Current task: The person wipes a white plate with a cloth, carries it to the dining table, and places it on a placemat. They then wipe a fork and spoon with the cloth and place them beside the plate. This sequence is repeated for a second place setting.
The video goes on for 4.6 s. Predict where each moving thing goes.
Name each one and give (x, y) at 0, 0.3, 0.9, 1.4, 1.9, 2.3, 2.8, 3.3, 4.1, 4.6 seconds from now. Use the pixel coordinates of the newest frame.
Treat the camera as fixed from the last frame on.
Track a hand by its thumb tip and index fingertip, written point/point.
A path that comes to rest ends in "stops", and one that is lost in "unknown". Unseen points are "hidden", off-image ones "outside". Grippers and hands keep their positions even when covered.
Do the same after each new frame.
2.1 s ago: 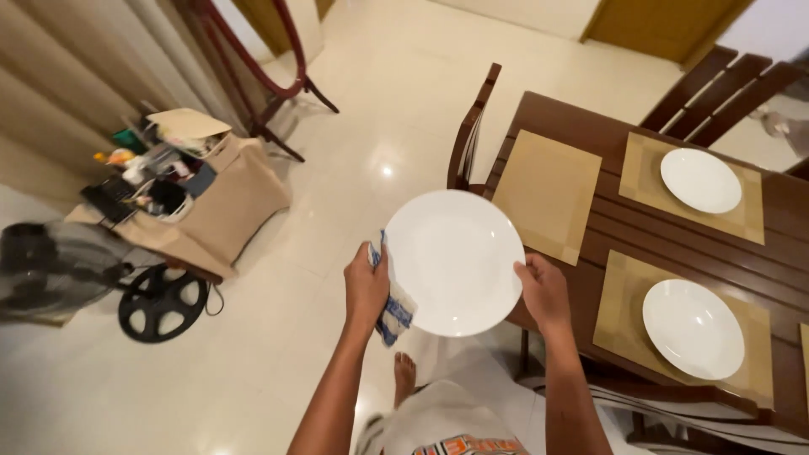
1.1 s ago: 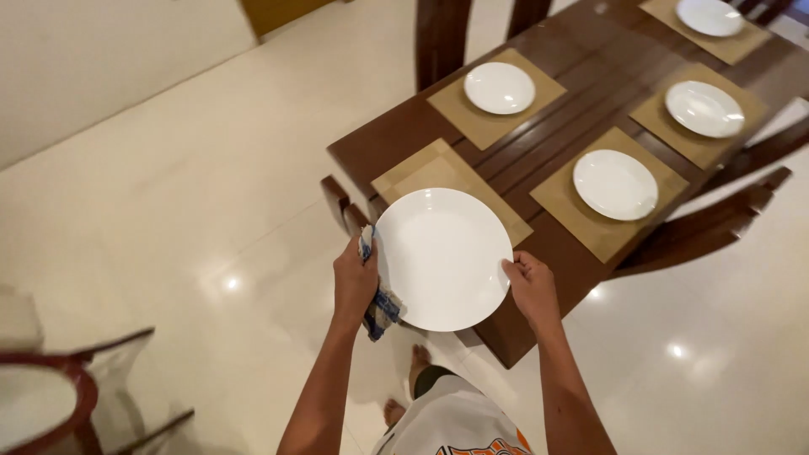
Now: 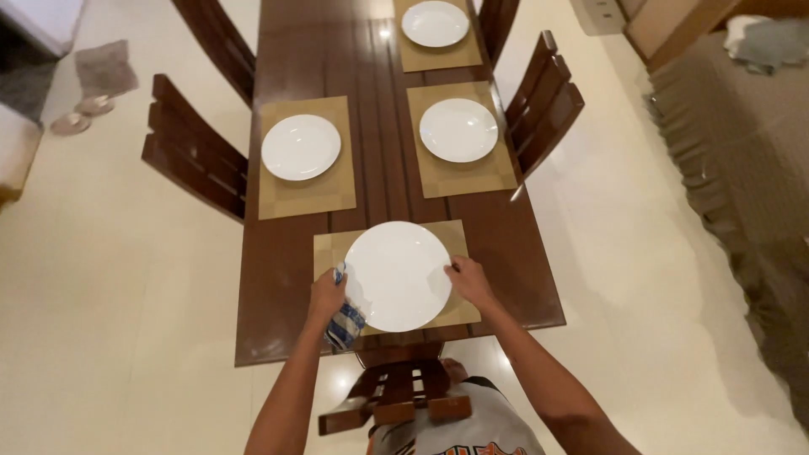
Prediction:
blue and white striped cloth: (344, 321) (350, 318) (346, 310) (339, 319) (343, 319) (340, 313) (380, 283) (513, 300) (727, 278) (775, 149)
left hand: (346, 273)/(342, 278) (348, 279)/(344, 280) (338, 273)/(334, 275) (343, 282)/(336, 279) (344, 281)/(341, 276) (338, 280)/(330, 277) (372, 283)/(374, 239) (502, 293)/(530, 251) (715, 269)/(758, 229) (762, 148)/(799, 103)
right hand: (445, 268)/(445, 267) (434, 273)/(438, 273) (430, 272)/(435, 274) (430, 269)/(432, 263) (433, 269)/(434, 263) (428, 263)/(432, 256) (428, 274)/(438, 247) (545, 298)/(564, 268) (775, 285)/(792, 260) (801, 147)/outside

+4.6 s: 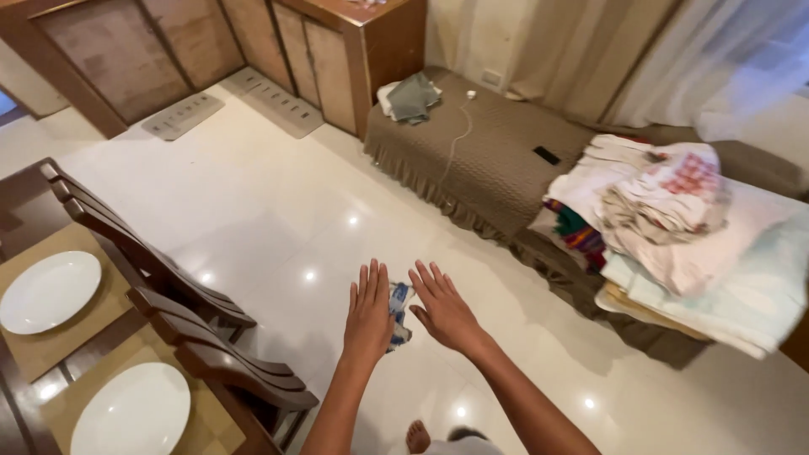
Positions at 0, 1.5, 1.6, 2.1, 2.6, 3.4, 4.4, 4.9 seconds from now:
blue and white striped cloth: (398, 315) outside outside outside outside outside outside outside
left hand: (391, 315)/(383, 266) (232, 61)/(222, 32) (228, 51)/(218, 22) (207, 6)/outside outside outside outside outside
right hand: (411, 308)/(409, 272) (255, 58)/(241, 40) (251, 49)/(238, 32) (227, 1)/outside outside outside outside outside

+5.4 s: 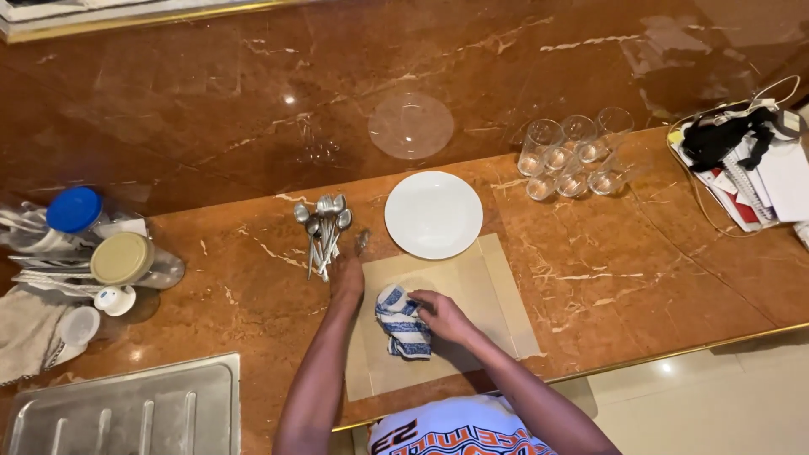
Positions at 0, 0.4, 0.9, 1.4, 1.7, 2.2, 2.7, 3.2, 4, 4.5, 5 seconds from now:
blue and white striped cloth: (403, 324) (403, 324) (409, 327) (386, 315) (402, 304) (409, 308) (394, 305) (401, 297) (402, 299) (395, 291) (406, 295)
metal spoon: (360, 248) (410, 271) (431, 284) (403, 297) (398, 296) hidden hidden hidden hidden hidden (426, 317)
metal fork: hidden (416, 270) (447, 282) (428, 293) (422, 288) (430, 289) (438, 291) (435, 288) (432, 284) (434, 277) (438, 272)
left hand: (348, 264)/(352, 260) (410, 288)/(413, 283) (395, 324)/(389, 324) (380, 319)/(377, 301) (391, 308)/(395, 291) (378, 290)/(400, 275) (404, 288)/(397, 275) (384, 281)/(389, 277) (374, 270)/(391, 265) (379, 282)/(389, 265) (400, 280)/(394, 265)
right hand: (419, 310)/(408, 295) (408, 288)/(398, 283) (438, 300)/(437, 298) (419, 306)/(418, 305) (415, 312)/(416, 313) (420, 318)/(422, 317) (427, 312)/(423, 314) (416, 315)/(416, 310) (421, 304)/(424, 314) (425, 302)/(429, 309) (422, 306)/(426, 307)

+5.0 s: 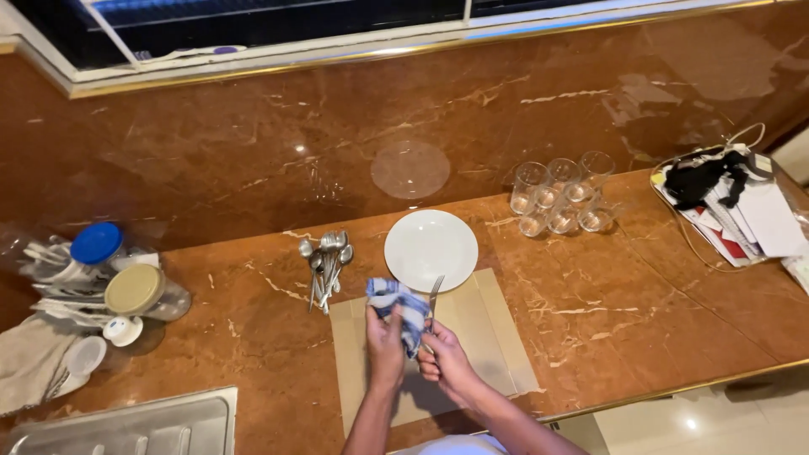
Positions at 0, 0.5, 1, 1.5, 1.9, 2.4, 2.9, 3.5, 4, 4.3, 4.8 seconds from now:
blue and white striped cloth: (398, 312) (389, 305) (386, 306) (392, 335) (406, 367) (330, 406) (355, 326) (386, 320) (375, 321) (390, 328) (389, 327)
metal spoon: (421, 343) (405, 327) (389, 312) (384, 316) (381, 318) (385, 347) hidden hidden hidden hidden hidden
metal fork: (434, 301) (421, 321) (423, 328) (405, 300) (391, 280) (377, 306) (376, 331) (408, 365) (404, 322) hidden hidden
left hand: (397, 308)/(391, 294) (380, 289)/(390, 280) (365, 310)/(372, 298) (371, 313)/(383, 320) (382, 355)/(388, 361) (320, 410)/(314, 395) (368, 335)/(353, 320) (375, 316)/(377, 324) (348, 331)/(366, 308) (378, 314)/(384, 311) (383, 313)/(385, 311)
right hand: (418, 335)/(423, 335) (410, 342)/(404, 329) (408, 333)/(404, 322) (415, 326)/(418, 324) (379, 296)/(385, 306) (378, 317)/(387, 323) (381, 340)/(384, 347) (396, 350)/(403, 358) (415, 335)/(409, 332) (411, 348)/(404, 344) (414, 350)/(416, 359)

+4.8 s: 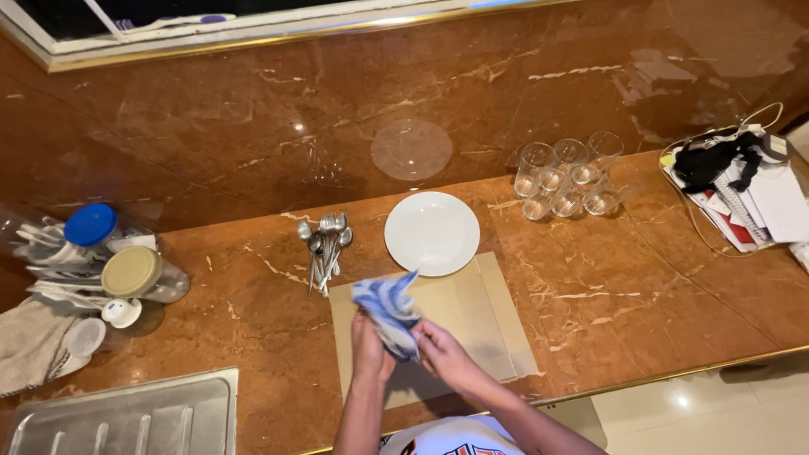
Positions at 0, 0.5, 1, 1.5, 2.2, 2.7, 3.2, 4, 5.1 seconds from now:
blue and white striped cloth: (389, 312) (400, 307) (408, 326) (430, 352) (421, 350) (387, 304) (389, 307) (338, 309) (425, 358)
metal fork: hidden hidden hidden (426, 288) (411, 303) hidden hidden (400, 337) (420, 288)
left hand: (383, 298)/(385, 296) (401, 306)/(399, 294) (406, 311)/(410, 295) (424, 332)/(431, 318) (414, 327)/(423, 313) (394, 307)/(378, 292) (383, 300)/(378, 285) (304, 291)/(318, 280) (417, 332)/(423, 340)
right hand: (414, 335)/(416, 345) (417, 320)/(409, 318) (412, 303)/(407, 290) (435, 261)/(432, 265) (419, 295)/(415, 298) (415, 340)/(411, 339) (412, 339)/(415, 355) (423, 349)/(429, 364) (425, 271)/(419, 277)

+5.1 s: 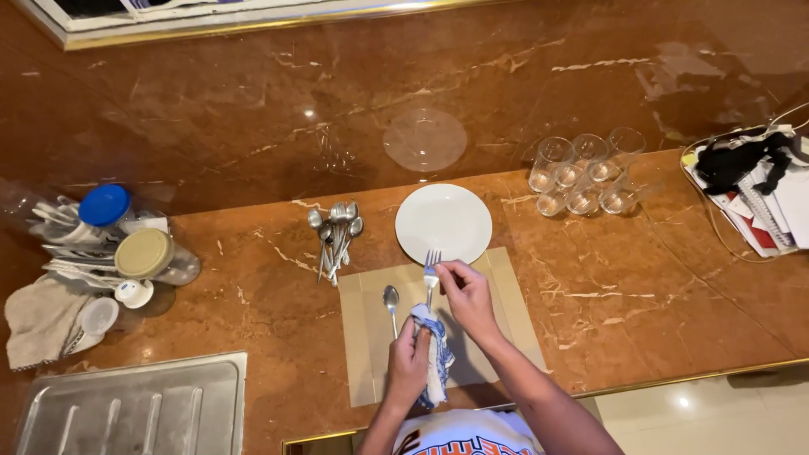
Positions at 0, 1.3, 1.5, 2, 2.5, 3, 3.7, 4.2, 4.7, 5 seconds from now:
blue and white striped cloth: (432, 354) (335, 363) (335, 363) (335, 363) (335, 363) hidden hidden hidden hidden hidden
metal spoon: (393, 311) (391, 321) (394, 308) (403, 319) (514, 330) outside outside outside outside outside
metal fork: (431, 284) (353, 322) (358, 321) (371, 318) (460, 320) (695, 390) outside outside outside outside
left hand: (427, 329)/(433, 336) (363, 343)/(361, 335) (369, 343)/(370, 341) (378, 341)/(377, 334) (459, 330)/(460, 326) (687, 396)/(684, 397) outside outside outside outside
right hand: (437, 268)/(431, 274) (384, 323)/(400, 319) (397, 326)/(405, 320) (425, 330)/(421, 328) (502, 335)/(502, 340) outside outside outside outside outside

